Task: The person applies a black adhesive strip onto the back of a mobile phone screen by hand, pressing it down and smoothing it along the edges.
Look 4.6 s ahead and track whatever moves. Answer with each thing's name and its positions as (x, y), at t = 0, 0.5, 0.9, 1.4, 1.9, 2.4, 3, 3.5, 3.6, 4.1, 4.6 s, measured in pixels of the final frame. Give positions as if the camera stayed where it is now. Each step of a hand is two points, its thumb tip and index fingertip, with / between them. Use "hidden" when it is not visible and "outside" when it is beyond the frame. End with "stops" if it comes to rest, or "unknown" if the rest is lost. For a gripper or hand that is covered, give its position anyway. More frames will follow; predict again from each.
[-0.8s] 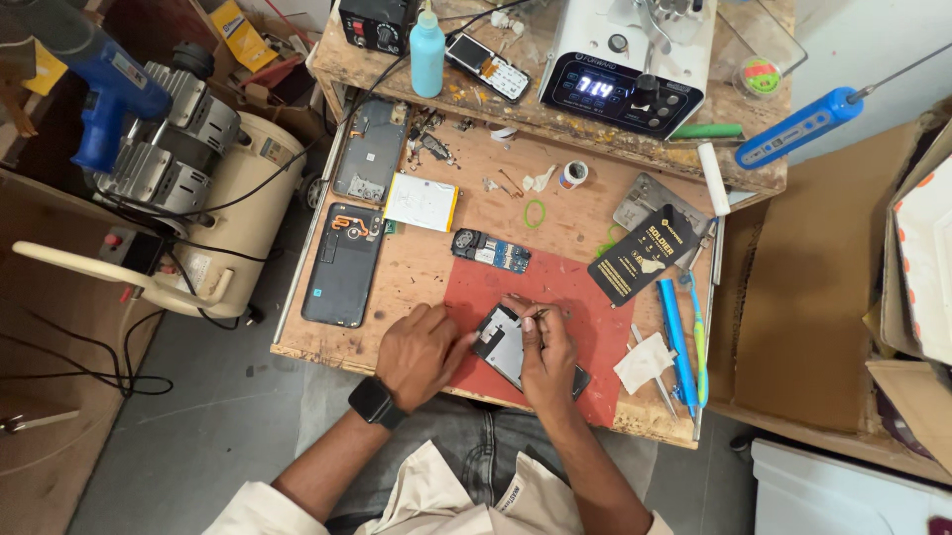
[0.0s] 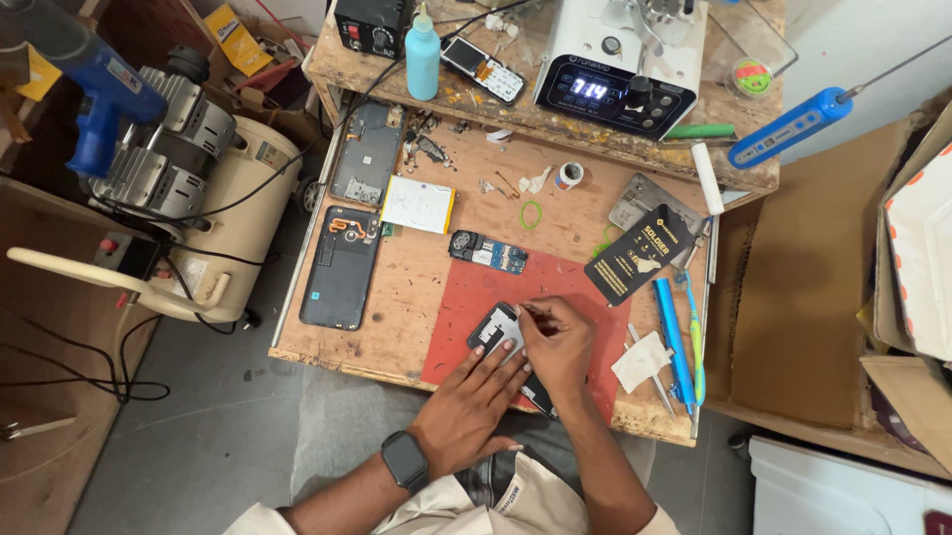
black adhesive strip: (519, 311) (517, 311) (514, 309) (507, 310) (497, 317) (495, 319) (493, 324) (494, 322) hidden hidden hidden
left hand: (517, 451)/(526, 365) (521, 452)/(525, 366) (521, 451)/(525, 366) (521, 453)/(521, 373) (519, 458)/(521, 378) (519, 458)/(522, 375) (518, 453)/(516, 387) (514, 450)/(518, 379) (512, 451)/(518, 380) (511, 448)/(518, 381) (506, 441)/(513, 389)
right hand: (521, 307)/(525, 304) (520, 309)/(523, 312) (518, 304)/(522, 306) (514, 307)/(521, 310) (500, 314)/(506, 317) (498, 314)/(506, 316) (492, 318)/(502, 323) (495, 318)/(506, 325) (488, 330)/(495, 333) (490, 324)/(496, 327) (478, 339)/(488, 344)

